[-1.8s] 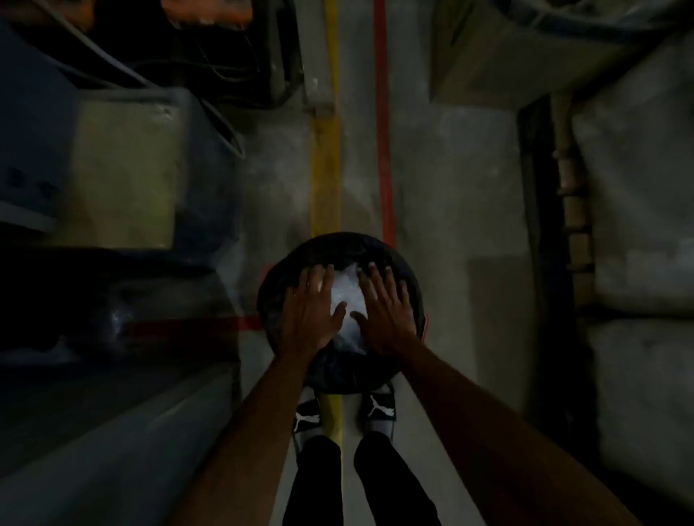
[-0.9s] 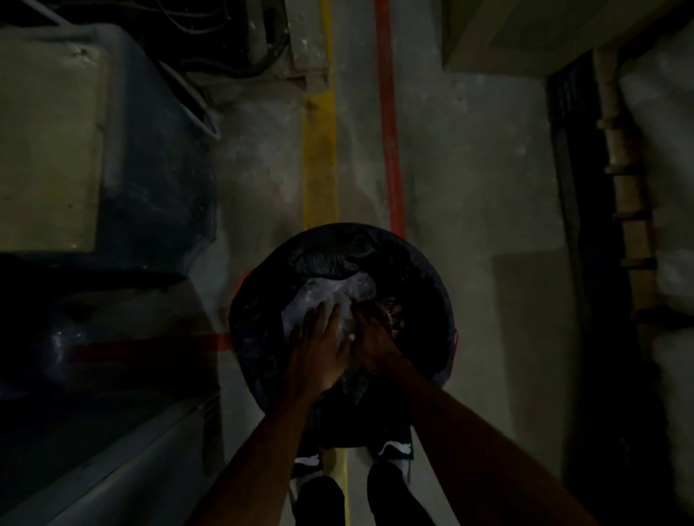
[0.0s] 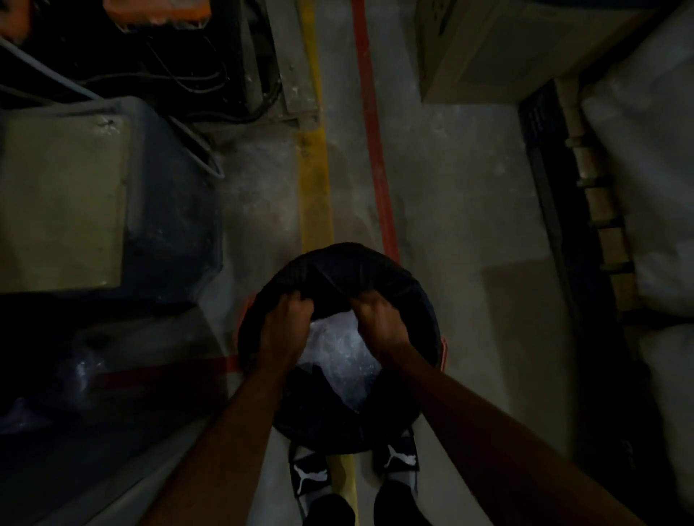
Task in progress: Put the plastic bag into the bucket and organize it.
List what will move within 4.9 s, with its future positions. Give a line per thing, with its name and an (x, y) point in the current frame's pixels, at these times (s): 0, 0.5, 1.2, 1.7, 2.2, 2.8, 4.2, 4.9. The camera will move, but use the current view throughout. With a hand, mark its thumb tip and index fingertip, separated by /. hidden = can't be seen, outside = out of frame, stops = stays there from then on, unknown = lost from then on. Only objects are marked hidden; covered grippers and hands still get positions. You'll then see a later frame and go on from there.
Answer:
filled black trash bag: (340, 347) (340, 348) (336, 355) (332, 348) (325, 347) (332, 345) (358, 373) (364, 414)
left hand: (295, 327)/(297, 326) (402, 342)/(419, 306) (320, 322)/(328, 308) (356, 448)/(358, 432) (297, 345)/(300, 327) (275, 360)/(272, 358) (286, 385)/(290, 349) (245, 392)/(249, 390)
right hand: (368, 339)/(357, 319) (438, 346)/(447, 332) (372, 332)/(368, 318) (399, 424)/(388, 395) (348, 377)/(344, 353) (314, 385)/(304, 379) (446, 388)/(446, 368) (528, 394)/(533, 406)

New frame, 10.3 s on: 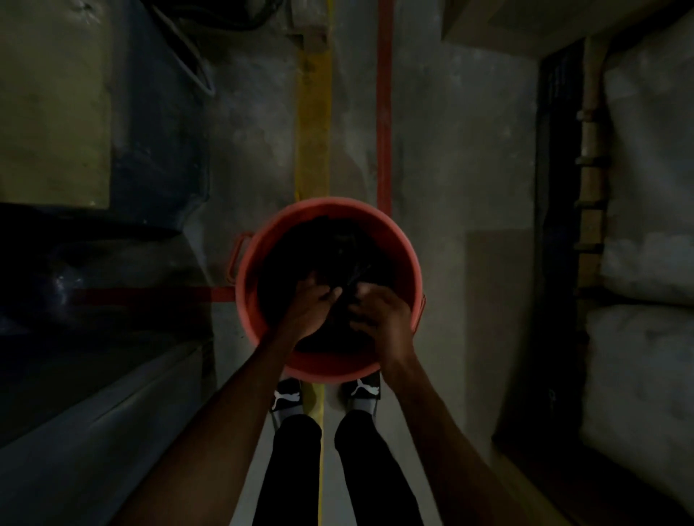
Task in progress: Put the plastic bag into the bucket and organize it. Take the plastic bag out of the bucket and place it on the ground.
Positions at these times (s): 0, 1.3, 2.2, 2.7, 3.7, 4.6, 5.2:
filled black trash bag: (327, 282) (328, 282) (328, 283) (327, 281) (309, 279) (589, 276) (693, 267)
left hand: (337, 291)/(335, 293) (333, 303)/(331, 287) (319, 313)/(314, 286) (321, 301)/(317, 285) (304, 315)/(300, 300) unknown
right hand: (364, 291)/(363, 283) (358, 264)/(340, 283) (342, 297)/(349, 273) (349, 304)/(351, 296) (331, 315)/(335, 288) unknown

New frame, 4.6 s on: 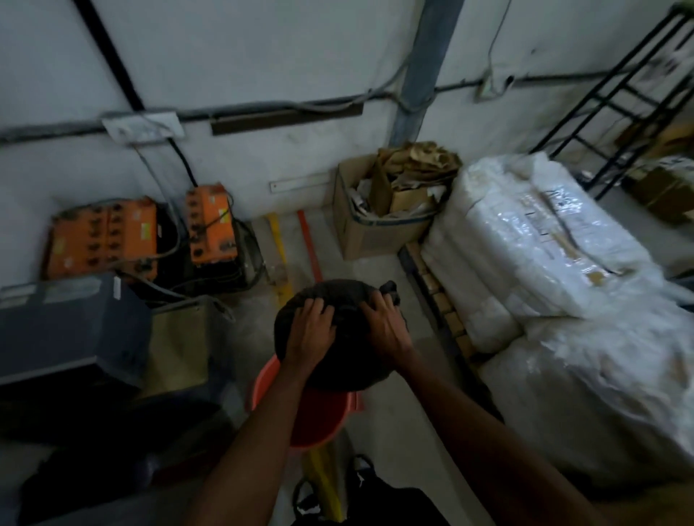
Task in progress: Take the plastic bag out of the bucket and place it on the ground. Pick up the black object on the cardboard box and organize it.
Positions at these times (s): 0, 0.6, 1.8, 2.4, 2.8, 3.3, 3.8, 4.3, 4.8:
filled black trash bag: (338, 334) (411, 324) (392, 324) stops
left hand: (331, 330)/(327, 317) (413, 301)/(403, 290) (395, 325)/(388, 311) (446, 276)/(440, 251) (528, 321)/(532, 285) outside outside outside outside
right hand: (359, 320)/(363, 311) (438, 294)/(430, 285) (409, 320)/(405, 308) (450, 272)/(453, 254) (534, 321)/(547, 297) outside outside outside outside

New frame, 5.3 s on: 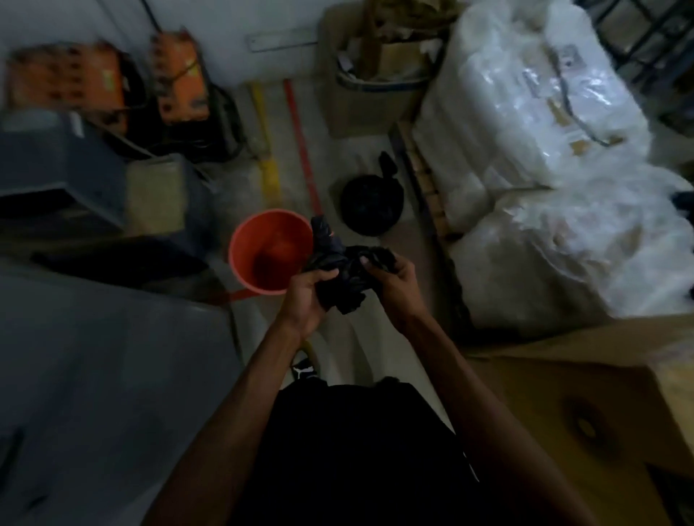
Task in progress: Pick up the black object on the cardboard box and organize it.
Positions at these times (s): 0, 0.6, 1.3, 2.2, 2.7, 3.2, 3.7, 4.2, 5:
black bag roll with red band: (325, 252) (253, 213) (278, 188) (260, 242) (257, 255) (254, 257) (251, 237) (260, 227) (258, 233)
crumpled empty black bag: (354, 275) (270, 226) (304, 201) (313, 232) (301, 256) (301, 259) (295, 248) (298, 236) (302, 236)
left hand: (338, 273)/(347, 260) (260, 244)/(264, 218) (279, 212)/(248, 182) (293, 229)/(289, 229) (272, 256)/(276, 245) (269, 255)/(272, 251) (269, 231)/(272, 227) (289, 229)/(273, 223) (262, 217)/(262, 221)
right hand: (363, 262)/(356, 255) (288, 219)/(287, 212) (293, 214)/(291, 204) (319, 215)/(308, 222) (315, 239)/(302, 233) (295, 255)/(302, 248) (278, 223)/(290, 239) (300, 231)/(284, 219) (284, 239)/(296, 233)

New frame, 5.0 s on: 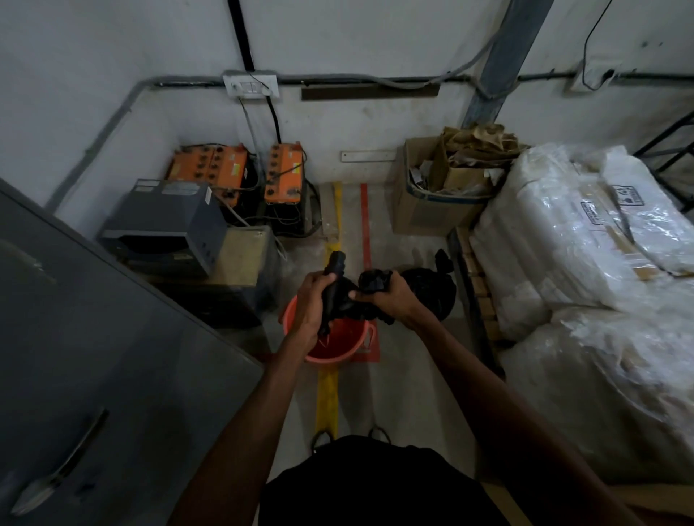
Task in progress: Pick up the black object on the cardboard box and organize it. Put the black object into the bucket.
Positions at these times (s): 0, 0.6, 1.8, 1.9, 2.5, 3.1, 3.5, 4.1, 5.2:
black bag roll with red band: (332, 286) (330, 285) (303, 272) (303, 274) (330, 302) (312, 289) (355, 288) (595, 425) outside
crumpled empty black bag: (367, 295) (361, 293) (376, 304) (371, 301) (371, 271) (367, 263) (393, 320) (632, 518) outside
left hand: (335, 277)/(333, 281) (349, 294)/(338, 287) (308, 275)/(318, 275) (305, 274)/(315, 275) (343, 306)/(344, 291) (309, 279)/(325, 286) (357, 284)/(368, 289) (597, 423)/(604, 414) outside
right hand: (349, 297)/(359, 295) (352, 302)/(355, 294) (361, 282)/(355, 280) (352, 304)/(351, 299) (376, 272)/(365, 269) (364, 256)/(368, 263) (392, 297)/(386, 303) (632, 480)/(635, 497) outside

